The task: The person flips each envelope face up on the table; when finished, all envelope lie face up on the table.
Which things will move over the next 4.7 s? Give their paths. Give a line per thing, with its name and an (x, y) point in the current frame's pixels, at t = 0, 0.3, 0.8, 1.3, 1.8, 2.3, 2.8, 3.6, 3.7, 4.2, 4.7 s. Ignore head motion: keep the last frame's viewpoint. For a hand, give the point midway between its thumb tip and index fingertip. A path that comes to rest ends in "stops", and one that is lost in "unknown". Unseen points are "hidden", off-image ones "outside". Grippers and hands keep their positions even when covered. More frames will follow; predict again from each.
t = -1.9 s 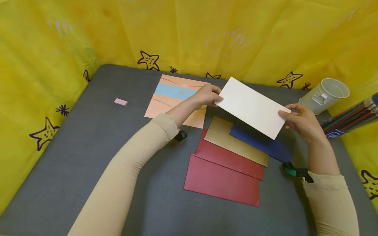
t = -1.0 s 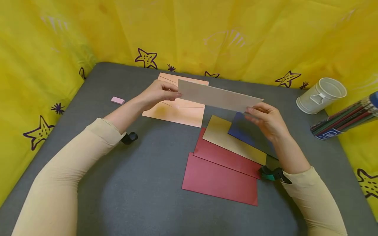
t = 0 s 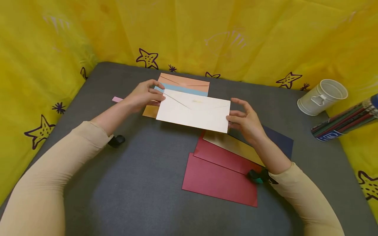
white envelope: (194, 111) (185, 109) (172, 119) (166, 123) (168, 122) (170, 121) (172, 121) (166, 121) stops
left hand: (162, 93) (155, 92) (145, 101) (141, 106) (142, 108) (143, 109) (143, 110) (148, 101) (158, 97) (220, 100) (240, 114)
right hand: (227, 107) (219, 108) (205, 119) (199, 123) (202, 125) (203, 126) (203, 126) (212, 120) (221, 115) (263, 114) (294, 129)

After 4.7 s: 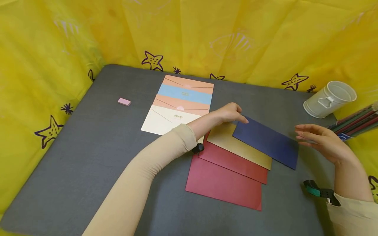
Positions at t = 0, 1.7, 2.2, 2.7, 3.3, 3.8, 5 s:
navy blue envelope: (266, 142) (261, 122) (261, 107) (256, 99) (253, 93) (249, 95) (243, 97)
left hand: (244, 116) (235, 103) (230, 95) (224, 92) (221, 92) (219, 95) (219, 98)
right hand: (300, 131) (298, 128) (298, 115) (293, 106) (284, 104) (276, 105) (274, 106)

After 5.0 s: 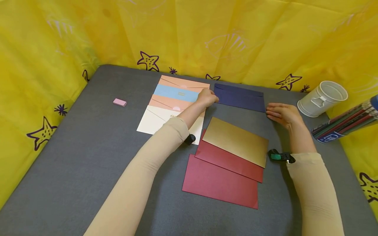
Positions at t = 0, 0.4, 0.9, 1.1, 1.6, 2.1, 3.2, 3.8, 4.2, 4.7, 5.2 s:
gold envelope: (236, 142) (236, 142) (236, 142) (236, 142) (235, 142) (234, 143) (245, 121) (247, 107) (246, 103) (246, 106) (244, 103)
left hand: (215, 98) (221, 109) (219, 123) (217, 126) (215, 127) (214, 127) (216, 110) (216, 99) (218, 96) (216, 96) (213, 98)
right hand: (268, 106) (268, 111) (263, 131) (262, 137) (263, 143) (262, 145) (276, 119) (280, 112) (284, 110) (279, 110) (274, 108)

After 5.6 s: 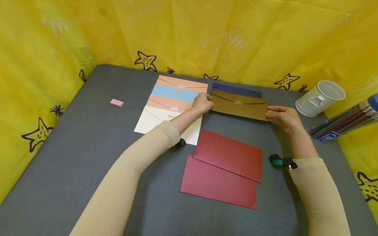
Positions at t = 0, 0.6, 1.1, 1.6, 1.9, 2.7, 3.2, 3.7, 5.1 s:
red envelope: (228, 155) (228, 155) (228, 155) (228, 155) (228, 155) (229, 155) (228, 156) (228, 156) (246, 114)
left hand: (211, 101) (210, 106) (210, 107) (220, 115) (216, 130) (207, 139) (205, 140) (205, 140) (213, 106)
right hand: (266, 111) (263, 113) (263, 113) (261, 119) (256, 129) (255, 151) (255, 157) (255, 156) (280, 118)

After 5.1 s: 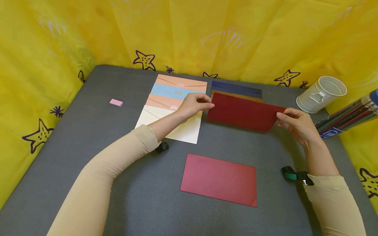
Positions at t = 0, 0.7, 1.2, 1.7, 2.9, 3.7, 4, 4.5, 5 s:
red envelope: (245, 112) (244, 112) (239, 116) stops
pinkish-red envelope with round tab: (219, 179) (219, 179) (219, 179) (219, 179) (219, 179) (219, 179) (220, 179) (223, 162) (239, 138)
left hand: (212, 105) (211, 106) (208, 112) (209, 112) (220, 138) (216, 166) (214, 168) (217, 150) (216, 121)
right hand: (280, 115) (278, 115) (270, 120) (267, 125) (251, 136) (240, 161) (239, 166) (247, 156) (263, 136)

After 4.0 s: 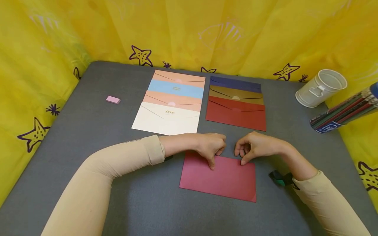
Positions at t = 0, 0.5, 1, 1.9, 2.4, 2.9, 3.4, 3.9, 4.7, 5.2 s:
pinkish-red envelope with round tab: (219, 175) (221, 158) (237, 135) (246, 105) (246, 98) (243, 100) (244, 106) (234, 121) (238, 106) hidden
left hand: (213, 164) (216, 147) (215, 117) (213, 100) (212, 92) (209, 93) (213, 105) (222, 109) (213, 96) unknown
right hand: (238, 162) (245, 153) (262, 132) (278, 104) (281, 103) (274, 103) (274, 100) (258, 98) (263, 110) unknown

